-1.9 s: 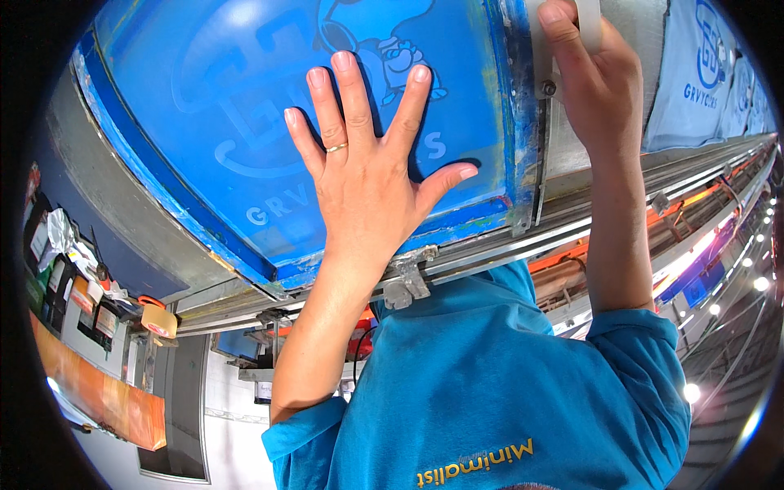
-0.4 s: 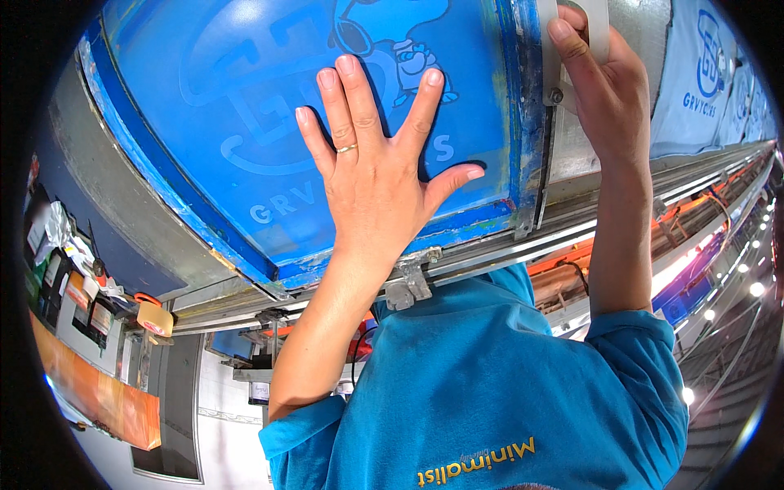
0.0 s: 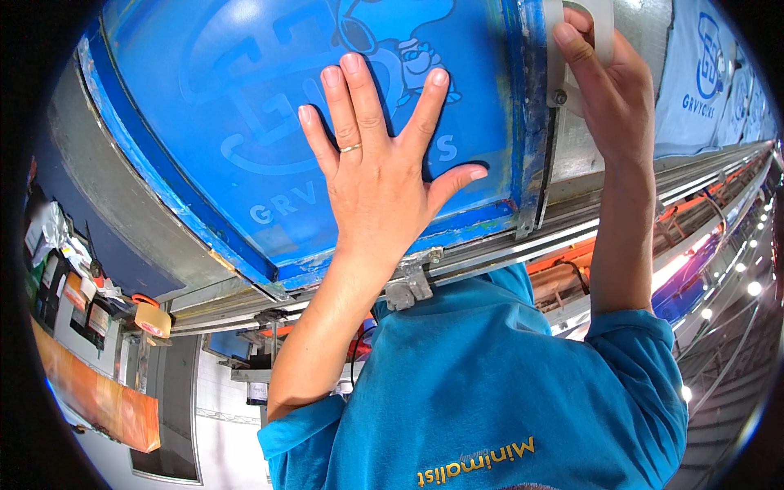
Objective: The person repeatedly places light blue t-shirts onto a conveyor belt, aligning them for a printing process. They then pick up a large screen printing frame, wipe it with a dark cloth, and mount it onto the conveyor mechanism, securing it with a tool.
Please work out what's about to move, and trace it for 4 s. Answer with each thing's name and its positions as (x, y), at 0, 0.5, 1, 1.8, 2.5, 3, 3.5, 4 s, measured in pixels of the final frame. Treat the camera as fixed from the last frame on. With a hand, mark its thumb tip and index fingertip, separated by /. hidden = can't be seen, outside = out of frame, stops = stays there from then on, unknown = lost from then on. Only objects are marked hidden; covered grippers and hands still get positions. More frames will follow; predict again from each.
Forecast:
blue screen printing frame: (321, 66) (329, 65) (339, 121) (294, 38) (294, 38) (294, 38) (308, 68) (261, 94)
red-handled screwdriver: hidden hidden hidden (93, 279) (89, 265) (292, 402) (514, 279) (507, 376)
right hand: (573, 21)/(551, 30) (579, 20)/(562, 34) outside/(565, 10) (611, 87)/(621, 72) (485, 247)/(485, 222) (335, 351)/(323, 324) (489, 284)/(487, 264) (510, 327)/(495, 320)

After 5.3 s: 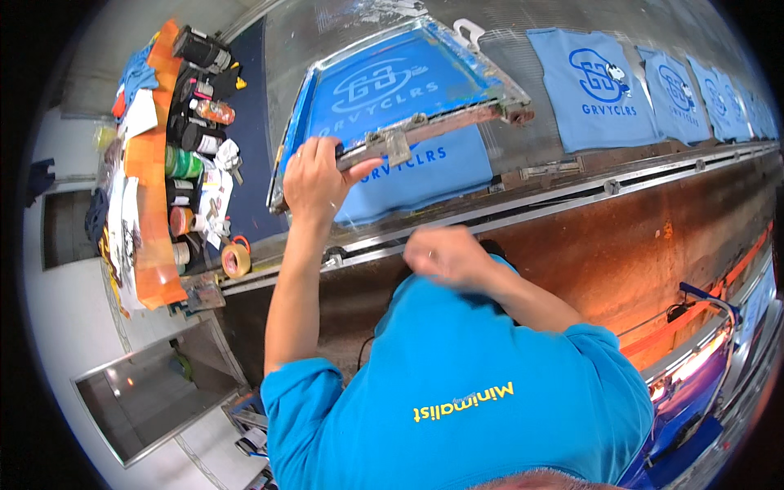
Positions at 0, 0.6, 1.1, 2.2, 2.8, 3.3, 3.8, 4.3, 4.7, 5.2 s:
blue screen printing frame: (386, 92) (402, 139) (406, 137) (400, 144) (404, 140) (401, 142) (401, 142) (400, 136) stops
red-handled screwdriver: hidden (533, 144) (493, 95) (487, 94) (486, 92) (521, 103) (518, 101) stops
left hand: (380, 167)/(339, 152) (411, 224)/(393, 209) (344, 159)/(332, 166) (451, 166)/(438, 132) (463, 167)/(444, 133) (465, 169)/(446, 135) (463, 167)/(446, 136) (452, 141)/(431, 107) stops
right hand: (413, 262)/(414, 256) (518, 149)/(519, 153) (480, 89)/(484, 92) (478, 88)/(486, 83) (478, 84)/(491, 79) (514, 108)/(525, 103) (488, 103)/(495, 99) (482, 111)/(490, 113) (483, 111)/(488, 113) (487, 115)/(496, 114)

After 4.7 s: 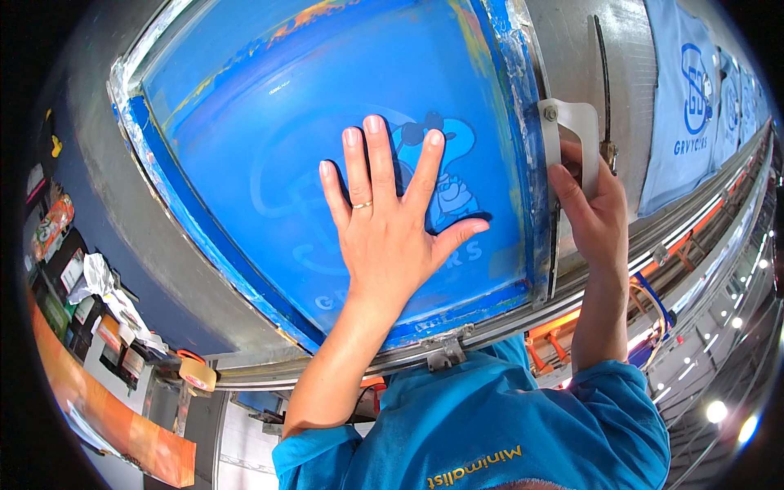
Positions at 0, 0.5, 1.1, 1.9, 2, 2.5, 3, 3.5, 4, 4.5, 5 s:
blue screen printing frame: (341, 159) (340, 158) (338, 155) (360, 175) (362, 174) (363, 177) (362, 176) (353, 185) (360, 184) (371, 209) (347, 209)
right hand: (557, 167)/(553, 150) (559, 172)/(563, 150) (560, 170)/(563, 146) (563, 164)/(563, 151) (561, 164)/(562, 150) (556, 162)/(557, 145) (558, 163)/(557, 143) (552, 151)/(551, 145) (536, 125)/(538, 111) (545, 212)/(571, 170) (357, 330)/(339, 289)

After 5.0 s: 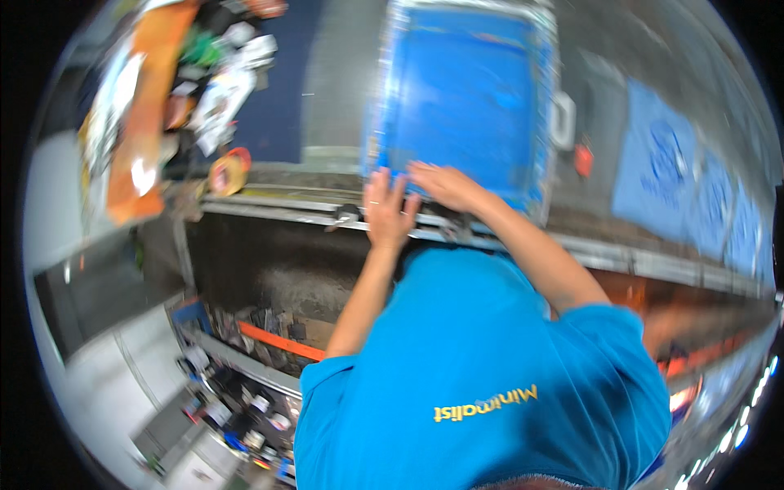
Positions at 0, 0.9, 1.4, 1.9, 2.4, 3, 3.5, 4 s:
blue screen printing frame: (466, 104) (469, 97) (391, 92) (404, 84) (401, 91) (371, 86) (280, 133) (134, 288)
left hand: (416, 197)/(402, 177) (390, 142)/(370, 151) (309, 141)/(310, 155) (290, 222)/(305, 224) (409, 276)/(415, 286) (359, 271)/(363, 275) (211, 297)/(237, 241) (212, 390)/(205, 365)
right hand: (413, 181)/(413, 163) (546, 181)/(547, 180) (468, 161)/(476, 169) (480, 154)/(499, 171) (477, 155)/(485, 170) (482, 146)/(470, 144) (386, 308)/(387, 248) (580, 142)/(605, 142)

